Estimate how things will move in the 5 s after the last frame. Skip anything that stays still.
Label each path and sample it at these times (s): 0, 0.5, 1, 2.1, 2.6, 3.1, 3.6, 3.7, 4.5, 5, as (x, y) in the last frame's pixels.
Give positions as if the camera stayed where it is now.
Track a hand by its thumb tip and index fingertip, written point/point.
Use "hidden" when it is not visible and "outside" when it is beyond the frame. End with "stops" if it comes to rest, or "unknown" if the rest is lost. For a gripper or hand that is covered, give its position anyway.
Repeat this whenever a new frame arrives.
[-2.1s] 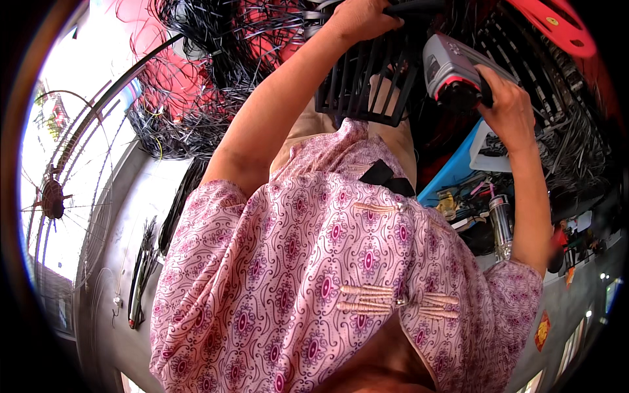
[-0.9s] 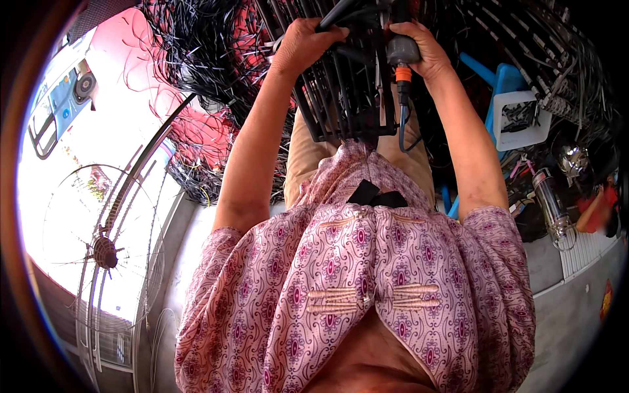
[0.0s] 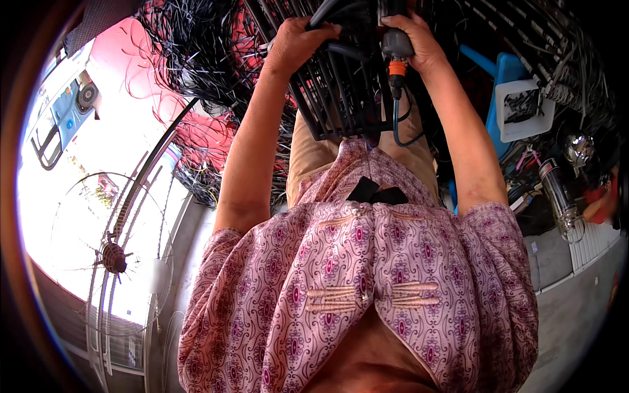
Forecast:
grey and red pneumatic staple gun: (395, 27) (392, 27) (394, 33) (393, 34) (392, 35) (467, 62) (448, 67) (441, 67) (425, 64) (418, 62)
bunch of dark plastic rattan strips: (325, 12) (318, 8) (313, 3) (313, 8) (314, 8) (327, 16) (327, 15) (330, 14) (342, 10) (344, 9)
left hand: (336, 31)/(332, 31) (329, 31)/(328, 34) (323, 29)/(323, 31) (323, 31)/(323, 33) (327, 31)/(324, 34) (341, 32)/(325, 30) (344, 32)/(332, 29) stops
right hand: (387, 19)/(386, 12) (385, 18)/(383, 8) (387, 17)/(389, 6) (384, 19)/(382, 6) (386, 19)/(390, 2) (459, 77)/(457, 51) (433, 113)/(440, 111) (433, 114)/(437, 105) (455, 103)/(439, 61) (454, 94)/(430, 51)

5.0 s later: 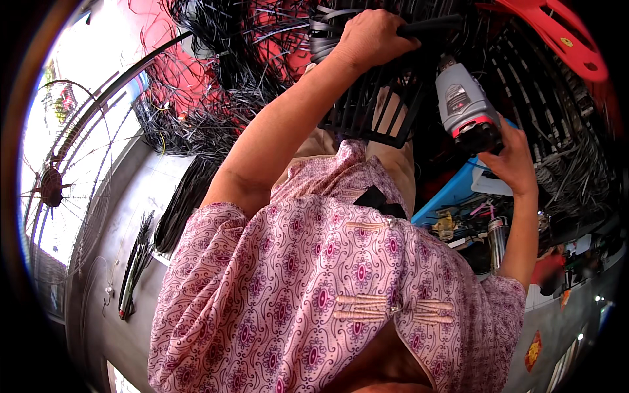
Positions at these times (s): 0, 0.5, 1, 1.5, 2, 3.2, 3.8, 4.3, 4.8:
grey and red pneumatic staple gun: (466, 108) (466, 105) (463, 103) (481, 161) (479, 191) (488, 177) (484, 182) (486, 191) (481, 171)
black slatted metal frame: (381, 75) (380, 75) (380, 75) (393, 89) (396, 98) (363, 94) stops
bunch of dark plastic rattan strips: (428, 26) (427, 26) (426, 26) (419, 23) (426, 31) (396, 7) (400, 5) outside (101, 186)
right hand: (481, 148)/(481, 106) (485, 147)/(485, 103) (483, 141)/(483, 100) (459, 184)/(465, 179) (454, 202)/(459, 201) (461, 188)/(470, 186) (456, 191)/(463, 189) (455, 197)/(462, 198) (458, 180)/(464, 178)

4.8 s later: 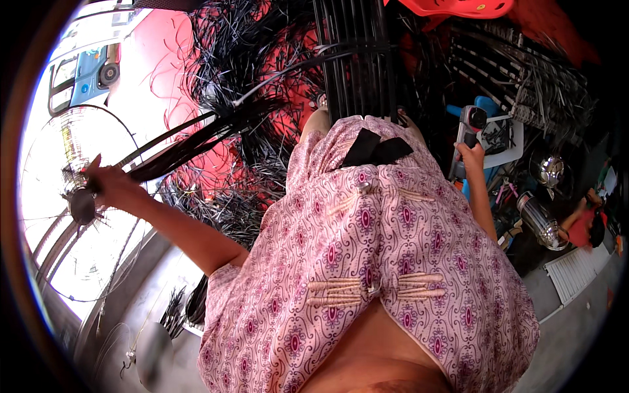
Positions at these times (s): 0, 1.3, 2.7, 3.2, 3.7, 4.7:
grey and red pneumatic staple gun: (470, 128) (457, 100) (421, 88) (416, 85) (417, 83) (434, 86)
black slatted metal frame: (356, 57) (368, 84) (370, 85) (369, 85) stops
bunch of dark plastic rattan strips: (162, 162) (369, 51) (379, 49) stops
left hand: (90, 174)/(94, 158) (377, 63)/(366, 61) (378, 62)/(369, 58) (379, 62)/(370, 58) (381, 62)/(370, 59) (378, 57)/(369, 57)
right hand: (457, 143)/(462, 143) (447, 127)/(452, 123) (430, 106)/(430, 84) (428, 101)/(427, 78) (430, 100)/(427, 76) (439, 108)/(441, 96)

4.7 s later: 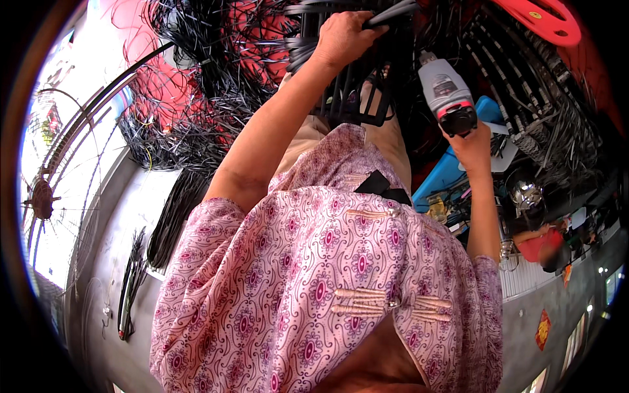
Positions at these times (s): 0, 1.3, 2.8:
grey and red pneumatic staple gun: (447, 94) (469, 144) (474, 115)
black slatted metal frame: (354, 64) (357, 19) outside
bunch of dark plastic rattan strips: (389, 14) (401, 30) (428, 49)
left hand: (386, 30)/(372, 23) (391, 47)/(377, 39) (407, 61)/(405, 58)
right hand: (443, 126)/(451, 110) (450, 160)/(456, 161) (458, 129)/(467, 121)

